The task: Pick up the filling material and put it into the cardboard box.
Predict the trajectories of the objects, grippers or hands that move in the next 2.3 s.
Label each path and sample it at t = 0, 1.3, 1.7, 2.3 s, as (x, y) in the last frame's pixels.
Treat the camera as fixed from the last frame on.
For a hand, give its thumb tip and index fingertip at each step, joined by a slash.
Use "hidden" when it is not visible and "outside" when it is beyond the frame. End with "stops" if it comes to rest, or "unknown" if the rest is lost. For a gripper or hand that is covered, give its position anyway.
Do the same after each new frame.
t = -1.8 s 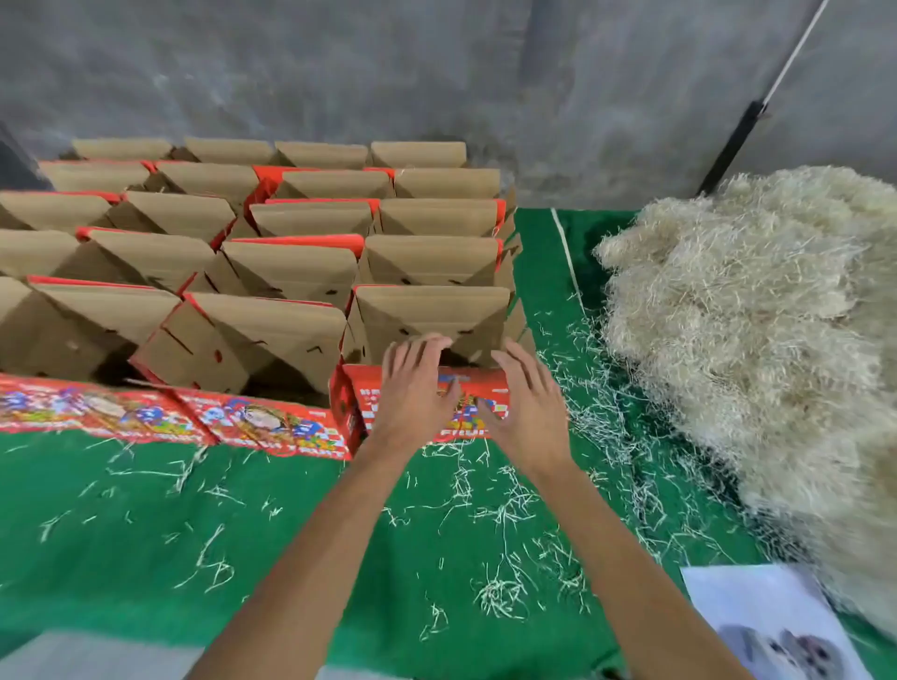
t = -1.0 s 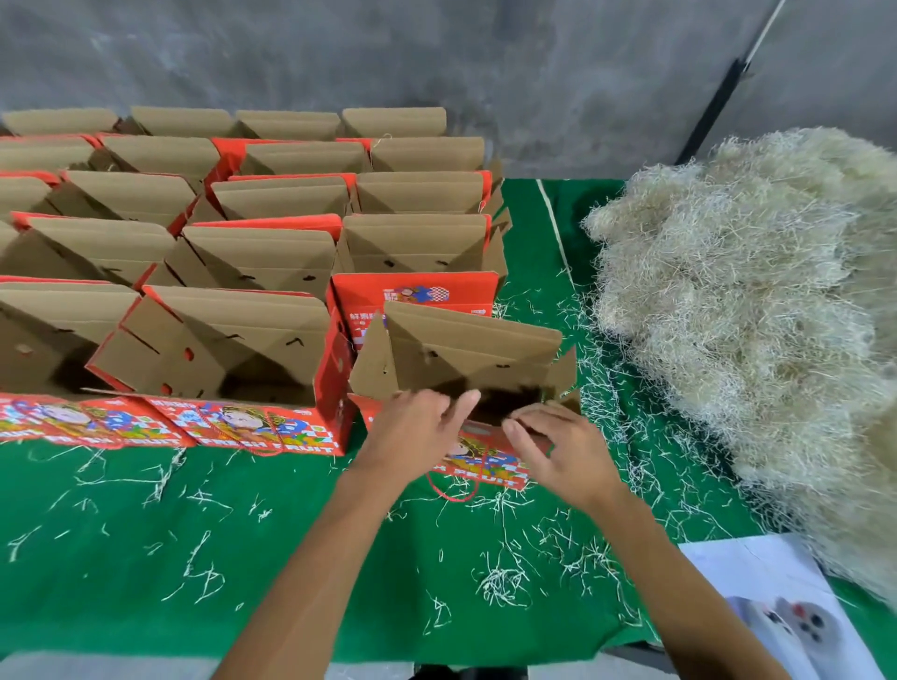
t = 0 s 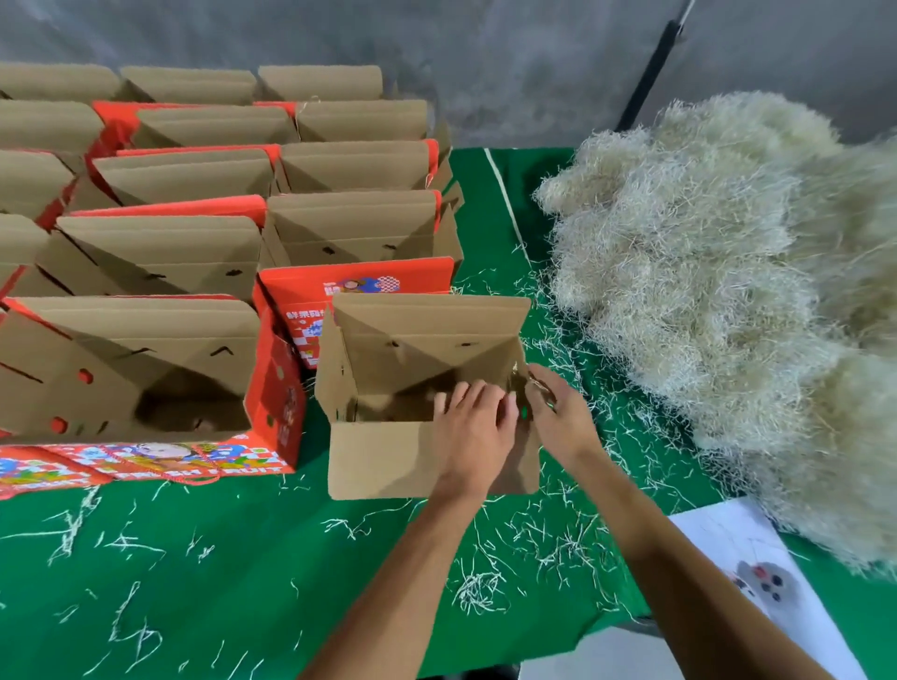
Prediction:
bunch of pale shredded filling: hidden (718, 281) (633, 248) (492, 256)
left hand: (505, 393)/(500, 408) (721, 265)/(692, 291) (619, 233)/(614, 259) (462, 235)/(473, 254)
right hand: (532, 385)/(521, 368) (749, 262)/(723, 287) (693, 230)/(683, 244) (525, 211)/(504, 213)

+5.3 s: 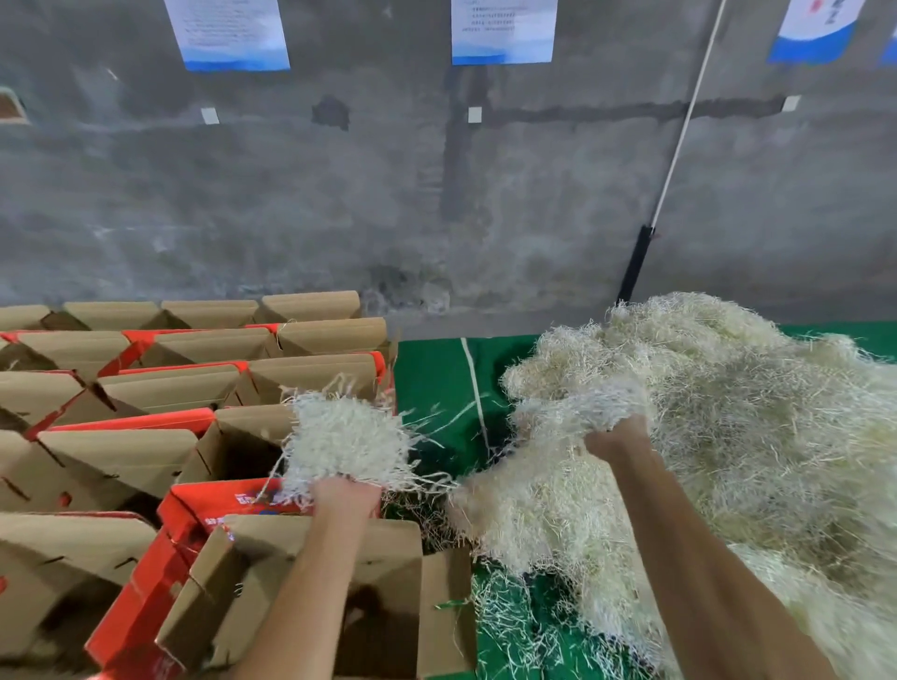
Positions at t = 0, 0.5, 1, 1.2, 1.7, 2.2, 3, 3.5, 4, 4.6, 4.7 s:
bunch of pale shredded filling: hidden hidden (413, 467) (419, 469) (482, 397) (472, 446) (310, 506) (308, 511) (303, 514) (309, 524) (300, 503)

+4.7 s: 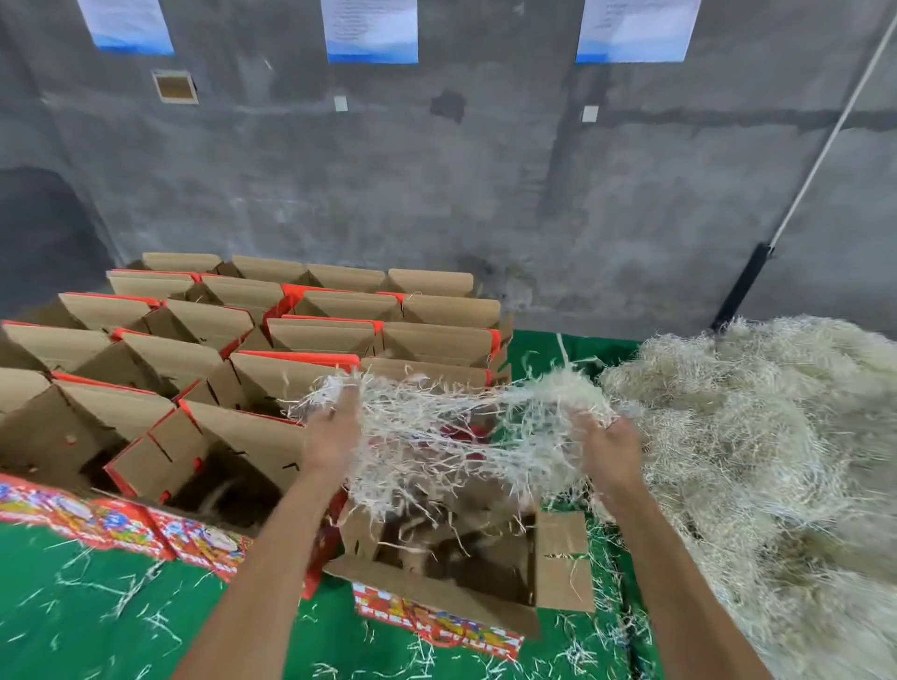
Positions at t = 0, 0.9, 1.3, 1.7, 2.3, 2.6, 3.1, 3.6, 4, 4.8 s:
bunch of pale shredded filling: (455, 439) (470, 442) (457, 445) (479, 458) (440, 500) (445, 502) (441, 502) (445, 524) (445, 544) (445, 563)
left hand: (364, 403)/(339, 414) (409, 389)/(405, 411) (375, 382)/(393, 388) (406, 416)/(393, 413) (430, 457)/(409, 503) (432, 472)/(415, 458) (445, 467)/(429, 477) (453, 503)/(436, 513) (422, 565)/(439, 543) (406, 577)/(421, 548)
right hand: (578, 407)/(576, 427) (535, 421)/(523, 439) (552, 417)/(535, 428) (524, 427)/(520, 435) (450, 523)/(451, 502) (487, 492)/(464, 496) (472, 540)/(475, 509) (483, 541)/(465, 523) (469, 581)/(471, 568) (478, 607)/(478, 564)

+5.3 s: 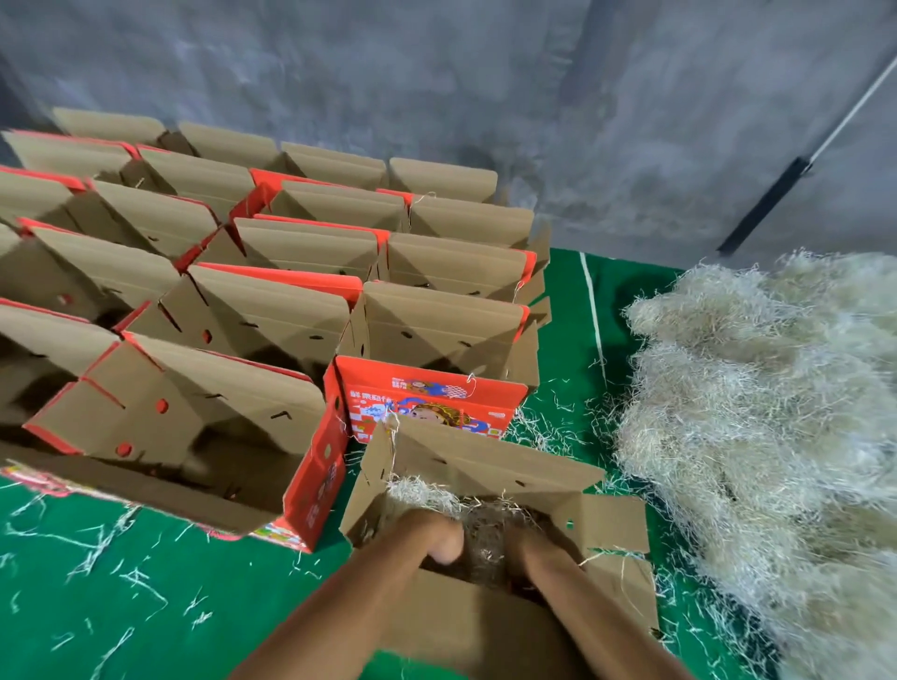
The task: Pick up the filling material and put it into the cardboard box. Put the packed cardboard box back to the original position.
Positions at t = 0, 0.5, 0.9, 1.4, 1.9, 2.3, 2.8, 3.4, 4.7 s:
red printed cardboard fruit box: (491, 547) (491, 547) (491, 547) (489, 531) (542, 556) (521, 556) (511, 662) outside outside
red printed cardboard fruit box: (193, 442) (193, 442) (193, 442) (193, 442) (193, 442) (193, 442) (193, 442) (193, 442) (212, 446)
bunch of pale shredded filling: (474, 530) (472, 529) (469, 527) (517, 559) (517, 559) (517, 559) (504, 644) (227, 679) outside
left hand: (437, 545)/(438, 533) (429, 507)/(425, 507) (436, 506)/(426, 506) (582, 474)/(595, 485) (616, 573)/(630, 579) (508, 650)/(559, 600) outside/(592, 665) outside (49, 502)/(74, 449)
right hand: (508, 543)/(511, 545) (509, 544)/(500, 545) (511, 524)/(506, 521) (605, 515)/(596, 517) (634, 549)/(628, 525) (596, 521)/(607, 478) (618, 610)/(608, 608) (372, 676)/outside (110, 499)/(118, 444)

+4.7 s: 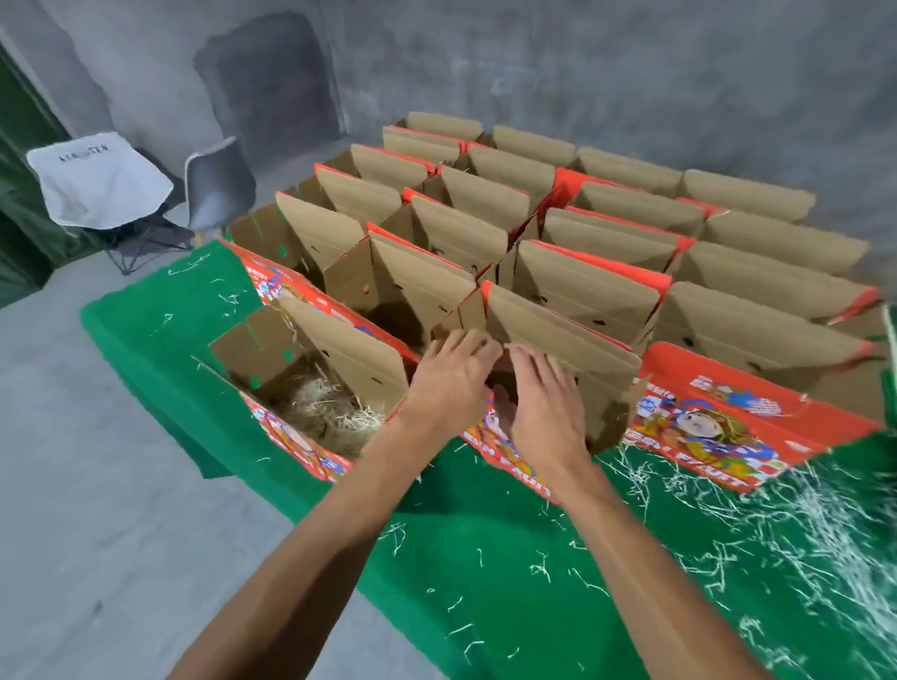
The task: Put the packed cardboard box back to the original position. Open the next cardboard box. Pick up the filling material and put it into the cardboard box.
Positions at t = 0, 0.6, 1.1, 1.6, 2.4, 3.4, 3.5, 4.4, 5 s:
red printed cardboard fruit box: (540, 386) (578, 428) (814, 551) outside (865, 553) outside stops
left hand: (479, 385)/(493, 354) (592, 467)/(614, 471) (857, 627)/outside outside outside outside outside outside outside
right hand: (500, 398)/(513, 360) (639, 465)/(648, 451) outside outside outside outside outside outside outside

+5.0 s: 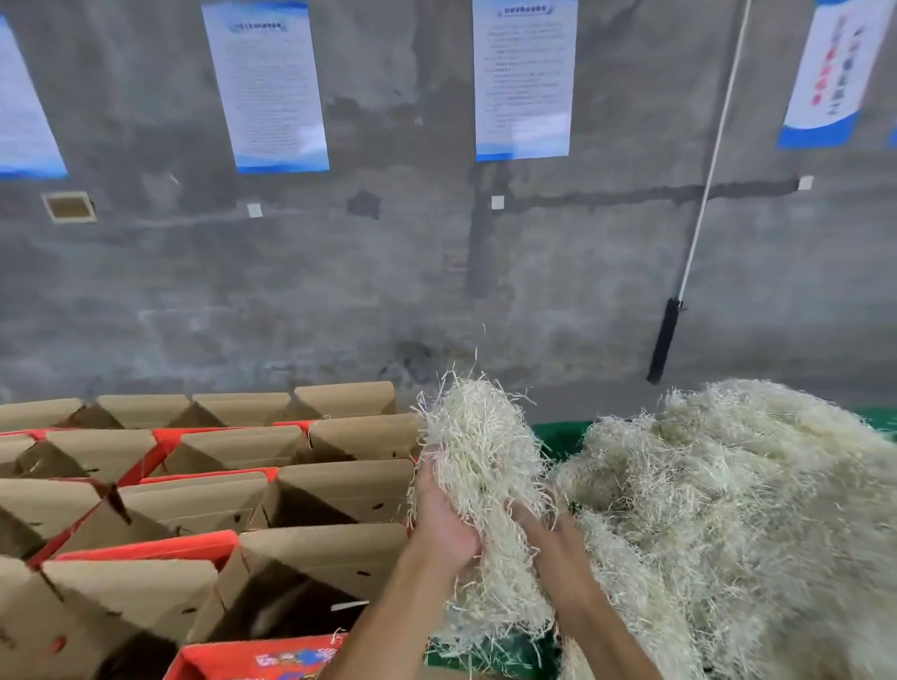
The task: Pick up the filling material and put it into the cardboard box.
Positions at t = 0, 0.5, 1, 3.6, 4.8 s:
bunch of pale shredded filling: (484, 491) (475, 447) (528, 502) (442, 624) (446, 671)
left hand: (453, 473)/(463, 477) (448, 443)/(470, 449) (480, 500)/(500, 527) (374, 671)/(380, 664) outside
right hand: (511, 501)/(545, 477) (627, 557)/(640, 529) (628, 518)/(623, 530) (481, 644)/(468, 637) outside/(476, 679)

